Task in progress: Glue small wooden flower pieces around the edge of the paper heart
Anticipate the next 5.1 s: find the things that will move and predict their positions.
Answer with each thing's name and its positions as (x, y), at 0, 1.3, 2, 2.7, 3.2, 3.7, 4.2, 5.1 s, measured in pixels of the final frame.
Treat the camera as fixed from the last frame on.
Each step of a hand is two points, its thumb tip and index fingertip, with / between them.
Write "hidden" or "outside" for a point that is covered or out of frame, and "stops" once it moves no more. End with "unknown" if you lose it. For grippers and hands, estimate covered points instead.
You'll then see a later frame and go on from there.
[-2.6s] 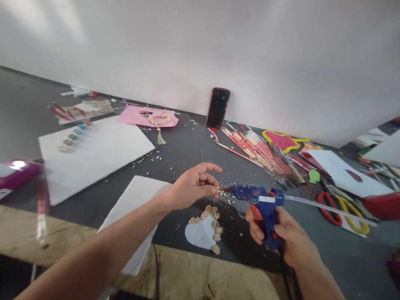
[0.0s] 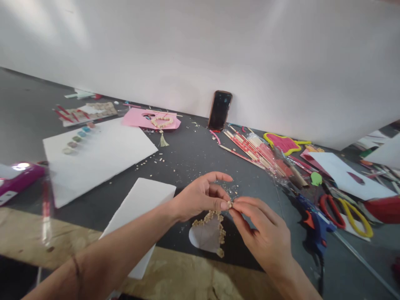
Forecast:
right hand: (236, 209)/(232, 208) (237, 211)/(233, 211) (235, 214)/(230, 211) (235, 212)/(230, 206) (234, 211)/(228, 207) (235, 211)/(230, 202) (236, 209)/(228, 205) (250, 202)/(244, 189)

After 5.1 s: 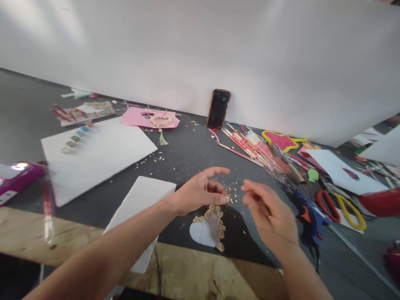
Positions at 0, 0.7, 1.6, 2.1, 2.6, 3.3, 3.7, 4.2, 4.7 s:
small wooden flower piece: (228, 198) (226, 195) (228, 205) (229, 204) (229, 207) (227, 210) (225, 198) (226, 199) (228, 203)
left hand: (230, 201)/(229, 172) (227, 195)/(227, 177) (231, 207)/(232, 190) (230, 206)/(232, 187) (231, 209)/(233, 183) (231, 210)/(230, 186) (229, 200)/(227, 182) (228, 200)/(228, 179) (231, 207)/(231, 179)
right hand: (249, 197)/(243, 185) (250, 233)/(241, 232) (252, 220)/(250, 223) (234, 206)/(231, 210) (235, 207)/(230, 212) (234, 210)/(229, 215) (242, 202)/(240, 204) (245, 204)/(240, 200) (234, 206)/(227, 206)

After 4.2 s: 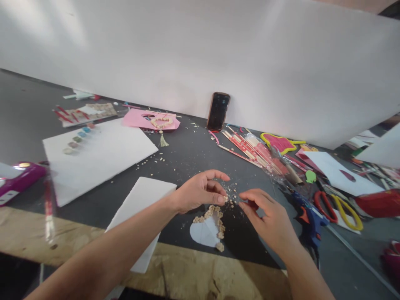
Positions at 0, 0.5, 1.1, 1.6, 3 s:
small wooden flower piece: (226, 199) (227, 203) (231, 200) (237, 183) (221, 191)
left hand: (228, 200)/(228, 180) (230, 207)/(230, 180) (224, 180)/(223, 171) (194, 151)/(192, 148) (214, 165)/(212, 154)
right hand: (244, 204)/(239, 201) (233, 206)/(227, 206) (234, 204)/(230, 200) (238, 185)/(236, 181) (262, 265)/(248, 251)

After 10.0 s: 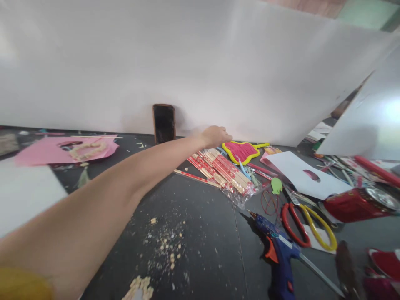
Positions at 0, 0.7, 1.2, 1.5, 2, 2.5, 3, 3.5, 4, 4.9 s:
short wooden stick: hidden (196, 141) (88, 267) (104, 237) (104, 220) (64, 267) (118, 213) (137, 213) (139, 223) (141, 222)
red-handled cutters: hidden hidden outside (198, 264) (211, 233) (213, 232) (210, 234) (193, 243) (190, 250) (190, 253)
left hand: (223, 140)/(225, 144) (195, 143)/(209, 138) (86, 287)/(111, 263) (95, 252)/(120, 235) (91, 227)/(108, 226) (45, 270)/(70, 267) (123, 215)/(133, 216) (132, 217)/(146, 216) (140, 226)/(148, 232) (140, 226)/(145, 242)

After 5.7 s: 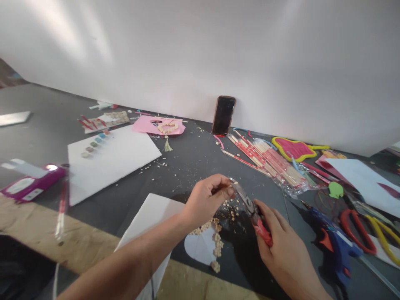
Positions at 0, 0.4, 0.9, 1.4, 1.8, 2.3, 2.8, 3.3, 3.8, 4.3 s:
short wooden stick: (231, 185) (231, 186) (232, 186) (231, 187) (230, 189) (226, 178) (226, 178) (230, 179) (231, 180) (228, 182)
red-handled cutters: (256, 217) (256, 220) (256, 222) (256, 220) (256, 223) (261, 211) (273, 209) (263, 213) (260, 217) (254, 217)
left hand: (233, 189)/(235, 192) (232, 189)/(236, 199) (234, 191)/(237, 199) (228, 190)/(235, 195) (232, 192)/(237, 200) (227, 180)/(229, 185) (227, 179)/(229, 183) (230, 181)/(232, 186) (230, 183)/(232, 189) (229, 185)/(230, 193)
right hand: (261, 227)/(253, 202) (262, 228)/(254, 200) (263, 231)/(253, 207) (262, 227)/(253, 200) (261, 231)/(252, 209) (264, 219)/(258, 199) (268, 214)/(268, 193) (265, 216)/(267, 220) (260, 222)/(263, 228) (257, 223)/(260, 225)

